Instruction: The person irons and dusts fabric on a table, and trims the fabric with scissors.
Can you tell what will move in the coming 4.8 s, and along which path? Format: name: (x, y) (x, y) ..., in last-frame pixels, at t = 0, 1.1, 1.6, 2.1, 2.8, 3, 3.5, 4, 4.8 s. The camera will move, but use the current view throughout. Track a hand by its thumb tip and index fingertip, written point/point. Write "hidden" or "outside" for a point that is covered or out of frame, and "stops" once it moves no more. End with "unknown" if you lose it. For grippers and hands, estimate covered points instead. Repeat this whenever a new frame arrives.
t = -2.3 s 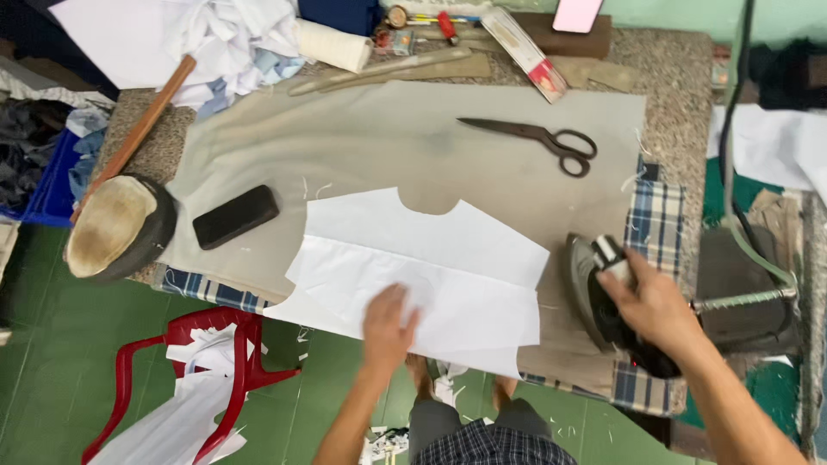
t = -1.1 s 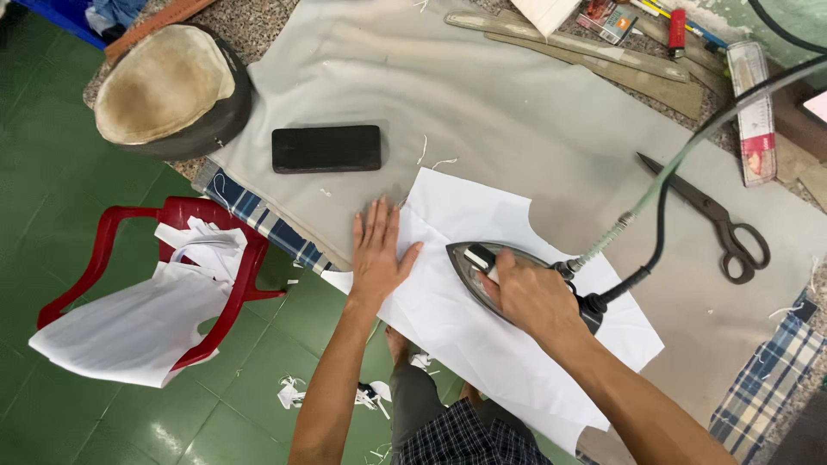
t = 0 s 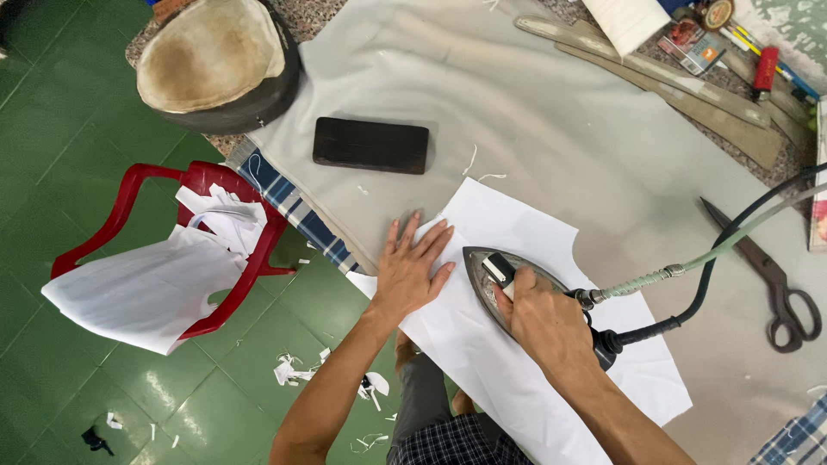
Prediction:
steam iron: (532, 304) (499, 276) (477, 259) (500, 297) (465, 249) (456, 236) (433, 212) (540, 208) (560, 340)
black rectangular pressing block: (371, 145) (569, 365) (543, 348) (547, 365) (515, 335) (517, 329) (520, 315) (438, 227) (425, 206)
left hand: (454, 263)/(455, 228) (562, 375)/(616, 380) (571, 350)/(564, 361) (566, 389)/(570, 374) (544, 366)/(550, 349) (538, 355)/(547, 337) (531, 339)/(555, 316) (441, 263)/(469, 230) (489, 301)/(483, 292)
right hand: (497, 291)/(527, 285) (459, 257)/(490, 250) (433, 239)/(463, 233) (458, 286)/(482, 270) (423, 244)/(444, 232) (410, 232)/(432, 219) (398, 210)/(415, 188) (496, 216)/(537, 191) (520, 321)/(546, 314)

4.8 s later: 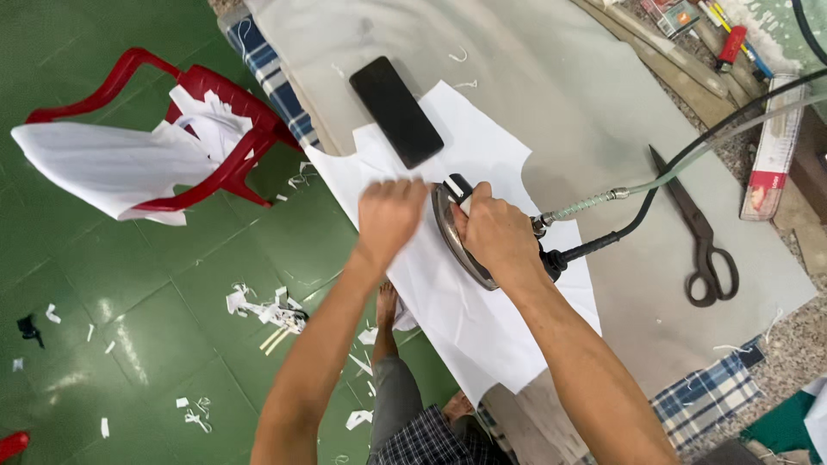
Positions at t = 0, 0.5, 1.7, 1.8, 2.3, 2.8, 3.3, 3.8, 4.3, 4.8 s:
steam iron: (488, 236) (496, 257) (559, 353) (560, 354) (559, 351) (561, 353) (559, 348) (554, 336) (555, 328) (570, 361)
black rectangular pressing block: (395, 112) (395, 112) (395, 112) (395, 112) (395, 112) (395, 112) (395, 112) (395, 112) (423, 155) (481, 235)
left hand: (433, 198)/(430, 190) (561, 388)/(547, 342) (571, 433)/(556, 427) (571, 433)/(554, 429) (574, 433)/(554, 432) (573, 436)/(553, 434) (570, 431)/(553, 428) (444, 244)/(448, 229) (425, 180)/(462, 172) (467, 255)/(516, 251)
right hand: (455, 209)/(481, 211) (465, 226)/(493, 230) (529, 326)/(556, 323) (531, 328)/(557, 325) (532, 323)/(558, 322) (531, 326)/(558, 325) (527, 321)/(557, 321) (524, 313)/(552, 313) (523, 321)/(547, 309) (544, 342)/(569, 345)

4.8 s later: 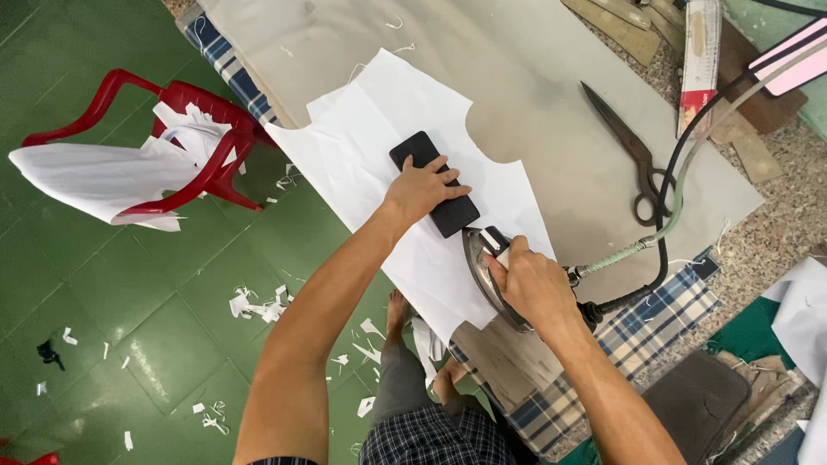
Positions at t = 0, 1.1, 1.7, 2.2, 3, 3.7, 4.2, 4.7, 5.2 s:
steam iron: (517, 279) (577, 346) (585, 356) (431, 198) (480, 254) (529, 291) (559, 351) (457, 265) (391, 192)
black rectangular pressing block: (434, 183) (498, 268) (444, 192) (343, 53) (425, 119) (486, 182) (505, 217) (343, 90) (277, 42)
left hand: (421, 202)/(467, 193) (492, 284)/(530, 279) (440, 198)/(475, 189) (361, 72)/(361, 33) (411, 144)/(449, 131) (468, 207)/(511, 197) (491, 245)/(524, 231) (353, 118)/(363, 86) (296, 60)/(293, 29)
right hand: (490, 264)/(515, 266) (576, 335)/(606, 341) (577, 333)/(599, 325) (389, 106)/(416, 119) (487, 165)/(495, 199) (562, 248)/(571, 276) (604, 329)/(619, 347) (421, 212)/(449, 218) (308, 113)/(337, 123)

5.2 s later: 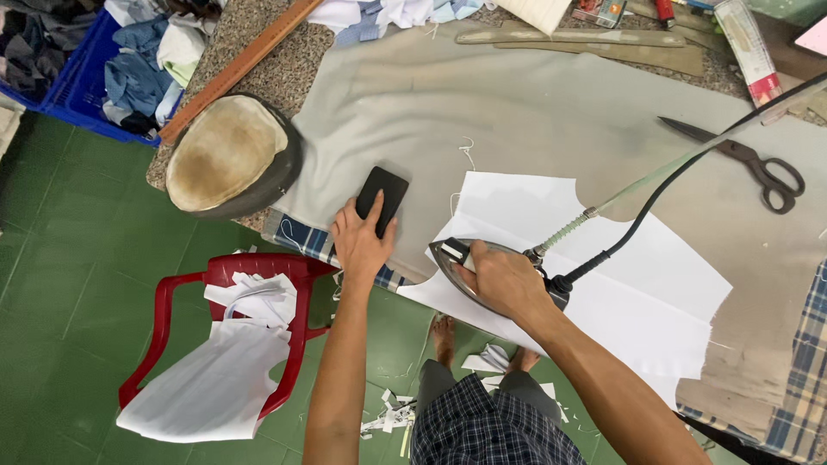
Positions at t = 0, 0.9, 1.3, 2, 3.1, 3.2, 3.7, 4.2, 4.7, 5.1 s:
steam iron: (494, 275) (582, 315) (635, 330) (715, 380) outside outside stops
black rectangular pressing block: (371, 212) (510, 277) (568, 307) (696, 352) (778, 347) (689, 312) (375, 177) (362, 168) stops
left hand: (395, 220)/(380, 195) (512, 295)/(530, 257) (567, 324)/(577, 283) (689, 374)/(675, 325) (733, 361)/(761, 325) (654, 327)/(681, 303) (380, 196)/(376, 166) (424, 211)/(411, 179) (480, 263)/(472, 261) (534, 246)/(530, 223)
right hand: (461, 273)/(483, 266) (579, 349)/(588, 325) (658, 373)/(661, 346) (776, 409)/(785, 397) outside outside (584, 349)/(593, 334) (569, 350)/(580, 333) (593, 310)/(597, 313) (613, 287)/(627, 265)

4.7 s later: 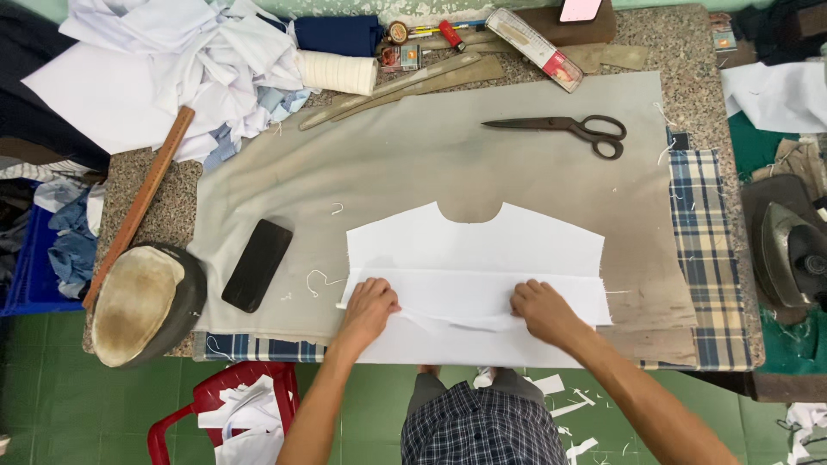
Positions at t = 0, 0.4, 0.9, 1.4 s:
left hand: (399, 303)/(393, 304) (429, 273)/(417, 254) (426, 268)/(409, 240) (489, 308)/(466, 272)
right hand: (515, 304)/(521, 305) (510, 280)/(512, 257) (512, 280)/(522, 253) (731, 290)/(779, 263)

